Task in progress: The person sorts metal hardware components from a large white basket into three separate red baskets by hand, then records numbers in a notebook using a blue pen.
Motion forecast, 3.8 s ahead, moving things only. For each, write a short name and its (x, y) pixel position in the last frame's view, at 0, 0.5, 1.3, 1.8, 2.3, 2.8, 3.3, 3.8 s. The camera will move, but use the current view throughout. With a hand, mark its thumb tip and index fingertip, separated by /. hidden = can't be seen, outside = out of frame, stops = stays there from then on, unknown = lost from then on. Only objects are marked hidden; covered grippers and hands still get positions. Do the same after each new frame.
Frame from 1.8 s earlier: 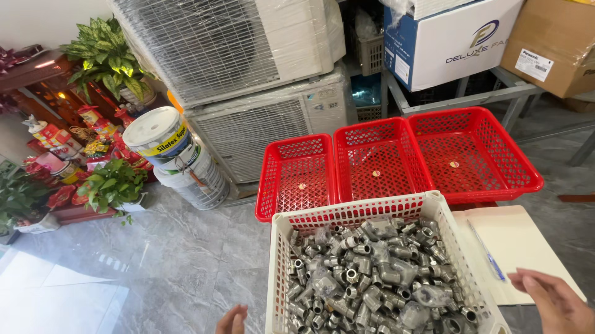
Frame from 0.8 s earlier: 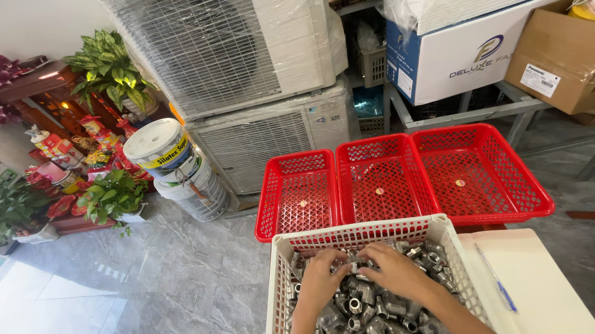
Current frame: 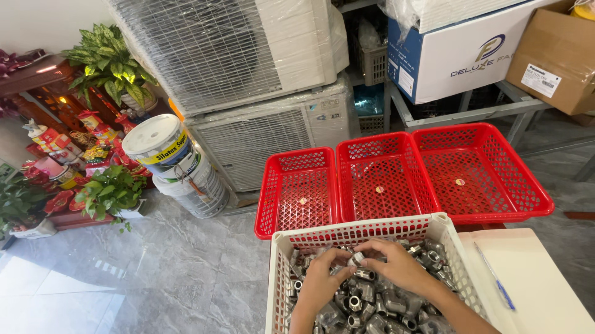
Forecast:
silver threaded metal pipe fitting: (356, 260) (359, 249) (360, 248) (357, 250) (354, 257) (362, 260) hidden hidden
blue and clear ballpoint pen: (495, 276) (495, 276) (495, 276) (495, 276) (495, 276) (495, 276) (495, 276) (510, 276)
left hand: (356, 271)/(352, 261) (361, 263)/(353, 253) (368, 262)/(353, 256) (362, 263)/(355, 252) (352, 262)/(347, 254) (357, 262)/(355, 250) (364, 271)/(353, 271) unknown
right hand: (362, 265)/(355, 254) (368, 248)/(361, 243) (369, 242)/(361, 236) (369, 248)/(361, 239) (363, 272)/(364, 262) (369, 278)/(372, 261) (466, 272)/(462, 268) (512, 271)/(499, 256)

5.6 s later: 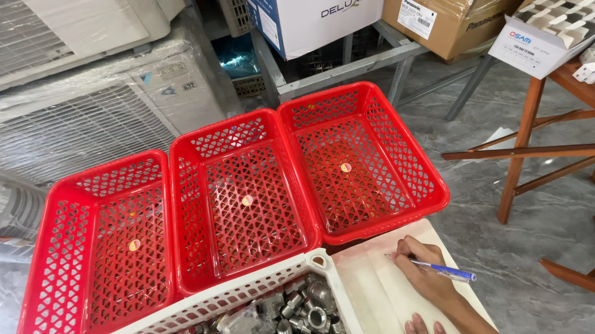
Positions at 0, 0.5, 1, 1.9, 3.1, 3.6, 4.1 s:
blue and clear ballpoint pen: (433, 266) (431, 270) hidden hidden (430, 256) (436, 250) (459, 273)

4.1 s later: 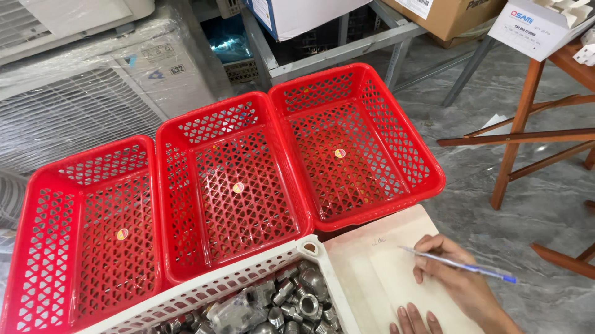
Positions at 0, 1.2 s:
blue and clear ballpoint pen: (457, 264) (453, 298)
right hand: (427, 262)/(439, 272) (417, 285)/(429, 297)

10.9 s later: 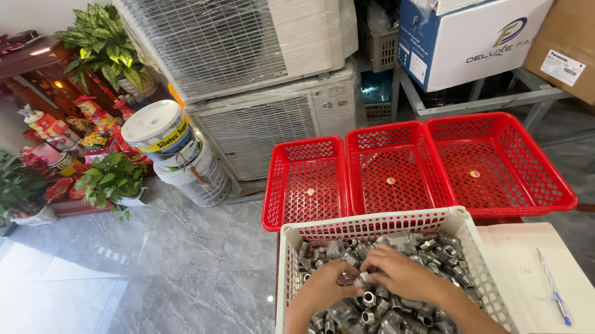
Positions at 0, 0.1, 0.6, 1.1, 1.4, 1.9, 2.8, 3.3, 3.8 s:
silver threaded metal pipe fitting: (363, 278) (361, 270) (362, 220) (357, 221) (358, 220) (357, 224) (364, 229) (356, 225) (362, 231)
left hand: (364, 294)/(358, 279) (366, 284)/(362, 271) (362, 231)/(358, 218) (350, 227)/(350, 217) (360, 235)/(353, 211) (349, 231)/(356, 224) (356, 230)/(369, 238) (361, 236)/(353, 217) (368, 238)/(363, 226)
right hand: (368, 281)/(365, 275) (367, 270)/(362, 265) (373, 225)/(369, 213) (367, 237)/(368, 223) (367, 237)/(369, 228) (372, 234)/(366, 215) (366, 240)/(365, 226) (369, 235)/(365, 221) (366, 244)/(358, 228)

